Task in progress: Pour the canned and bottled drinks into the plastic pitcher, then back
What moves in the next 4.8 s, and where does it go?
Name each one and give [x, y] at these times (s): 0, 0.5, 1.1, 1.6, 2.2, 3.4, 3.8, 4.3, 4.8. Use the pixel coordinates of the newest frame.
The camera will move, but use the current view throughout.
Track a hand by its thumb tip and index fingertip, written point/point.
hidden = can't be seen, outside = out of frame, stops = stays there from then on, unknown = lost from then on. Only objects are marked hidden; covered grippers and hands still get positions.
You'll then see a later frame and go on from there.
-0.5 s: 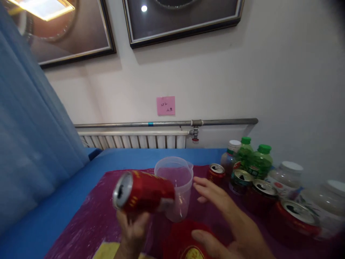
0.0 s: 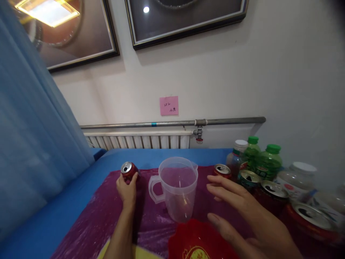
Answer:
clear plastic pitcher: [178, 189] [178, 189] [178, 189] [178, 189] [178, 189] [172, 183] [173, 190] [180, 195] [181, 198]
red can with yellow lettering: [129, 173] [132, 174] [134, 174] [137, 168] stops
red can with yellow lettering: [222, 173] [222, 173] [222, 173] [222, 173] [225, 178] [225, 168] [220, 177] [203, 190] [204, 196]
left hand: [134, 172]/[128, 172] [136, 174]/[127, 173] [136, 183]/[134, 182] [143, 182]/[140, 181] [146, 182]/[144, 178] [144, 174]/[146, 180] [151, 184]/[149, 186] [166, 194]/[164, 197] [171, 197]/[168, 199]
right hand: [214, 211]/[207, 190] [226, 186]/[220, 171] [232, 177]/[228, 164] [228, 175]/[223, 167] [219, 179]/[227, 165] [218, 176]/[223, 159] [219, 190]/[211, 163] [204, 194]/[191, 182] [216, 208]/[193, 184]

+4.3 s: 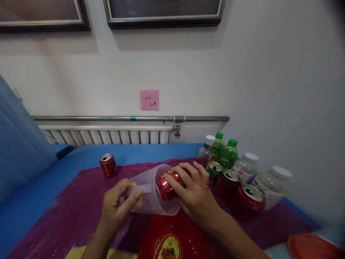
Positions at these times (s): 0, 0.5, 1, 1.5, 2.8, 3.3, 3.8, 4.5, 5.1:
red can with yellow lettering: [171, 184] [172, 190] [176, 193] [178, 191] [179, 184] [176, 185] [180, 181] [180, 178] [182, 174]
left hand: [138, 190]/[137, 194] [144, 193]/[141, 195] [144, 195]/[142, 196] [145, 195]/[142, 196] [138, 191]/[137, 192] [118, 185]/[122, 185] [131, 179]/[133, 184] [128, 177]/[130, 174] [127, 176]/[129, 175]
right hand: [176, 186]/[165, 176] [186, 197]/[167, 177] [186, 201]/[170, 181] [185, 199]/[174, 179] [185, 191]/[175, 171] [183, 195]/[181, 174] [185, 189]/[182, 167] [184, 187]/[184, 167] [188, 187]/[190, 166]

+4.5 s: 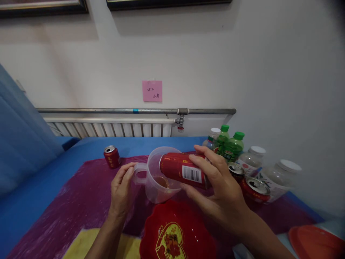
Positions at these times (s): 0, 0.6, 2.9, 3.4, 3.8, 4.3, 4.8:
clear plastic pitcher: [161, 176] [158, 176] [190, 191] stops
red can with yellow lettering: [184, 169] [186, 166] [106, 170] stops
red can with black top band: [236, 172] [236, 172] [236, 172] [252, 186] [265, 198] [216, 244] [256, 216]
right hand: [188, 177]/[190, 157] [193, 177]/[197, 157] [255, 150]/[256, 139] [235, 174]/[230, 166] [224, 185]/[210, 158] outside/[179, 179] [207, 203]/[186, 159]

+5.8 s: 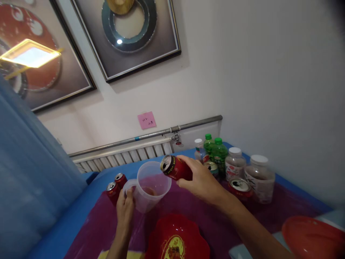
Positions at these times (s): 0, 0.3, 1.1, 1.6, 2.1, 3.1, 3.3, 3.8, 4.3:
clear plastic pitcher: [151, 187] [156, 193] [156, 196] [156, 196] [157, 196] stops
red can with black top band: [177, 168] [173, 176] [170, 184] [169, 186] [170, 188] [171, 193] stops
left hand: [131, 185]/[133, 186] [135, 189]/[138, 189] [138, 196]/[138, 201] [137, 198]/[138, 196] [138, 198]/[138, 199] stops
right hand: [181, 179]/[174, 158] [181, 182]/[168, 167] [175, 185]/[165, 177] [175, 187]/[165, 178] [174, 189]/[166, 181] [173, 192]/[167, 185] [173, 192]/[167, 185] [176, 194]/[167, 185] [177, 197]/[167, 186]

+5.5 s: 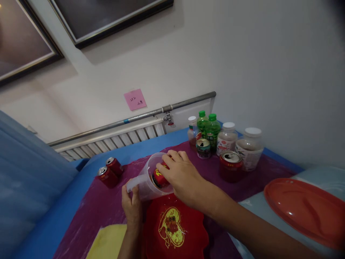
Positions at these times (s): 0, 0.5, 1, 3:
red can with black top band: [162, 175] [162, 175] [163, 175] [160, 159]
right hand: [172, 178]/[159, 168] [172, 181]/[160, 170] [170, 180]/[160, 170] [170, 169]/[156, 146]

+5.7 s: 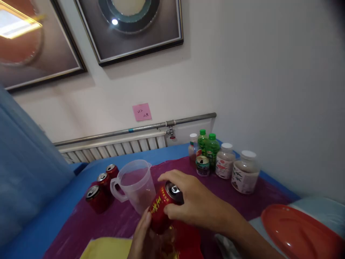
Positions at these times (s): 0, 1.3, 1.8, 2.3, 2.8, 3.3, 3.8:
clear plastic pitcher: [137, 187] [138, 188] [141, 185] [147, 186] [153, 184] [149, 181] [150, 182]
red can with yellow lettering: [164, 206] [163, 175] [171, 168] [172, 166] [170, 169] [167, 174] [169, 176]
left hand: [150, 211]/[159, 203] [126, 191]/[125, 190] [127, 179]/[125, 176] [126, 176]/[127, 178] [134, 175]/[135, 176] [133, 177]/[135, 178] [134, 178]/[136, 179]
right hand: [171, 205]/[156, 180] [163, 185]/[161, 160] [170, 174]/[169, 155] [178, 173]/[169, 154] [174, 168]/[163, 160] [171, 172]/[159, 166] [170, 174]/[160, 168]

